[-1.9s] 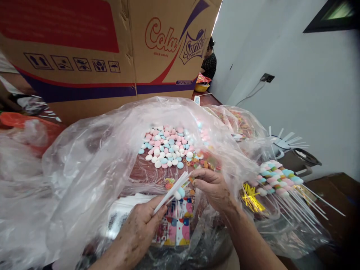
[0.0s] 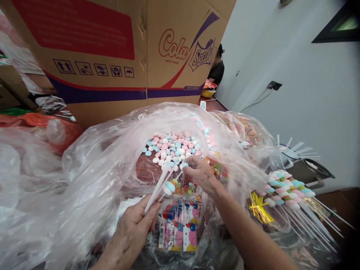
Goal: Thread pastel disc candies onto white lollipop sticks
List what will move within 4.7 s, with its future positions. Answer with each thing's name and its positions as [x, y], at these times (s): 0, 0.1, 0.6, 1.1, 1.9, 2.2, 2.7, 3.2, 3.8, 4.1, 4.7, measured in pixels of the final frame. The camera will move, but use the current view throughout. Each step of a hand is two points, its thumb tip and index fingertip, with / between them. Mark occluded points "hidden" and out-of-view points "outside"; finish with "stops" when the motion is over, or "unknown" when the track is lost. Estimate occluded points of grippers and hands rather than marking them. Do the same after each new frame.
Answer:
bunch of white lollipop sticks: [157, 189] [161, 191] [165, 189] [164, 190] [155, 189] [156, 189] [157, 190] [159, 192] [157, 189] [157, 190] [172, 193]
white stick threaded with pastel candies: [169, 187] [172, 189] [175, 189] [175, 189] [166, 191] [168, 191] [168, 192] [170, 193] [168, 192] [169, 192] [179, 195]
blue and white disc candy pair: [184, 166] [186, 167] [189, 172] [182, 177] [173, 182] [175, 182] [175, 183] [178, 184] [175, 183] [176, 183] [185, 188]
left hand: [160, 202]/[162, 204] [162, 201]/[165, 203] [165, 200]/[168, 206] [166, 201]/[169, 202] [159, 202]/[149, 225] [161, 203]/[154, 223] [162, 203]/[154, 222] [164, 204]/[159, 217] [162, 204]/[152, 226] [163, 204]/[157, 218] [172, 202]/[177, 198]
right hand: [183, 168]/[183, 165] [187, 167]/[188, 165] [191, 172]/[190, 170] [185, 180]/[179, 171] [216, 177]/[212, 182] [210, 183]/[208, 187] [205, 172]/[202, 174] [208, 174]/[202, 174] [201, 175]/[196, 179] [197, 179]/[197, 187] [195, 180]/[196, 175]

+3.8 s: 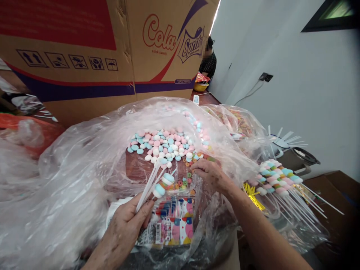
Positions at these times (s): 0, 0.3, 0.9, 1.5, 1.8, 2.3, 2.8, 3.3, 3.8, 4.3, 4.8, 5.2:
bunch of white lollipop sticks: [148, 187] [148, 189] [164, 190] [162, 187] [150, 187] [142, 187] [143, 187] [140, 188] [141, 188] [143, 187] [146, 189] [155, 187]
white stick threaded with pastel candies: [160, 189] [161, 189] [171, 191] [168, 192] [163, 184] [157, 185] [158, 186] [155, 187] [157, 187] [158, 187] [160, 187] [162, 190]
blue and white disc candy pair: [168, 179] [168, 180] [178, 184] [173, 186] [168, 175] [161, 176] [163, 178] [159, 178] [161, 179] [163, 179] [165, 179] [168, 181]
pink disc candy: hidden hidden hidden hidden hidden hidden hidden [182, 163] [185, 165] [182, 170] [179, 171] [182, 167]
left hand: [154, 202]/[144, 225] [155, 201]/[149, 217] [164, 200]/[169, 195] [162, 199]/[167, 193] [155, 197]/[158, 205] [147, 199]/[148, 210] [148, 201]/[150, 210] [146, 201]/[143, 219] [149, 202]/[149, 215] [151, 202]/[147, 218] [151, 202]/[149, 217] [152, 199]/[158, 196]
right hand: [194, 170]/[190, 174] [190, 174]/[190, 181] [187, 176]/[189, 170] [183, 186]/[175, 184] [193, 159]/[187, 154] [189, 162]/[185, 162] [181, 146]/[176, 144] [181, 161]/[180, 165] [187, 169]/[181, 168] [184, 168]/[180, 169] [182, 174]/[178, 176] [180, 166]/[179, 164]

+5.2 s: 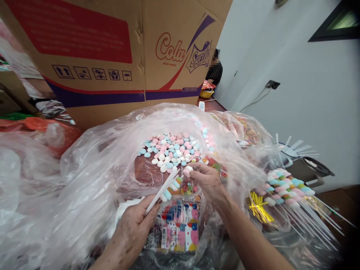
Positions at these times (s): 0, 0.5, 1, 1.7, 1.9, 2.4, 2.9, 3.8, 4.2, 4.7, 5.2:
bunch of white lollipop sticks: [162, 191] [163, 191] [164, 192] [159, 186] [158, 185] [154, 181] [154, 185] [150, 187] stops
white stick threaded with pastel candies: [168, 194] [170, 193] [171, 194] [173, 186] [185, 185] [278, 178] hidden hidden hidden hidden hidden
white stick threaded with pastel candies: hidden hidden hidden hidden hidden [170, 185] [169, 184] [166, 186] stops
blue and white disc candy pair: [174, 185] [175, 185] [177, 187] [177, 181] [190, 180] hidden hidden hidden hidden hidden hidden
pink disc candy: [188, 172] [185, 174] [182, 179] [181, 173] [194, 171] hidden hidden hidden hidden hidden hidden
right hand: [186, 171]/[185, 169] [187, 174]/[184, 170] [184, 182]/[176, 173] [180, 185]/[176, 166] [189, 184]/[189, 161] [294, 181]/[282, 168] [225, 172]/[216, 170] [196, 177]/[189, 175] [185, 171]/[181, 169] [187, 175]/[184, 176] [181, 170]/[178, 169]

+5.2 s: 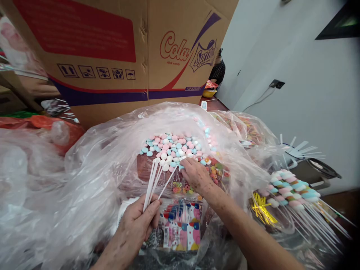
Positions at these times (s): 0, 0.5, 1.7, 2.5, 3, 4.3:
bunch of white lollipop sticks: [152, 185] [154, 187] [166, 189] [163, 185] [161, 189] [172, 190]
white stick threaded with pastel candies: [167, 183] [169, 185] [174, 187] [171, 184] [171, 185] [178, 192]
blue and white disc candy pair: [181, 167] [181, 168] [188, 171] [171, 184] [171, 185] [178, 192]
left hand: [162, 199]/[159, 210] [166, 199]/[163, 210] [168, 200]/[169, 209] [167, 197]/[169, 196] [166, 199]/[167, 201] [171, 199]/[174, 205]
right hand: [184, 170]/[181, 169] [181, 171]/[178, 171] [188, 172]/[185, 164] [195, 168]/[190, 166] [194, 167]/[192, 169] [192, 180]/[189, 176]

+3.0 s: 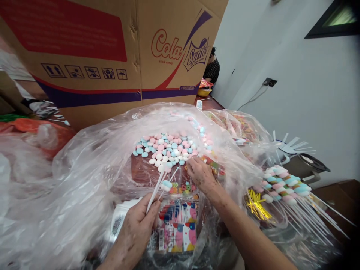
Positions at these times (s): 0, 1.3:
bunch of white lollipop sticks: [156, 191] [167, 191]
white stick threaded with pastel candies: [166, 186] [173, 192]
blue and white disc candy pair: [166, 186] [173, 192]
left hand: [160, 200]/[162, 203] [165, 201]/[169, 207]
right hand: [190, 167]/[187, 169] [187, 180]/[183, 177]

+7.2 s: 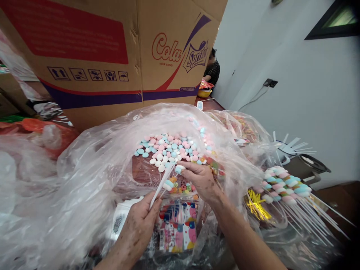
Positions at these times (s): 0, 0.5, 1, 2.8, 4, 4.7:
blue and white disc candy pair: [180, 170] [176, 175] [171, 174] [176, 180] stops
right hand: [181, 171]/[176, 164] [180, 182]/[171, 169] [199, 176]/[191, 165] [197, 173]/[194, 176] [195, 176]/[192, 176] [198, 172]/[193, 173]

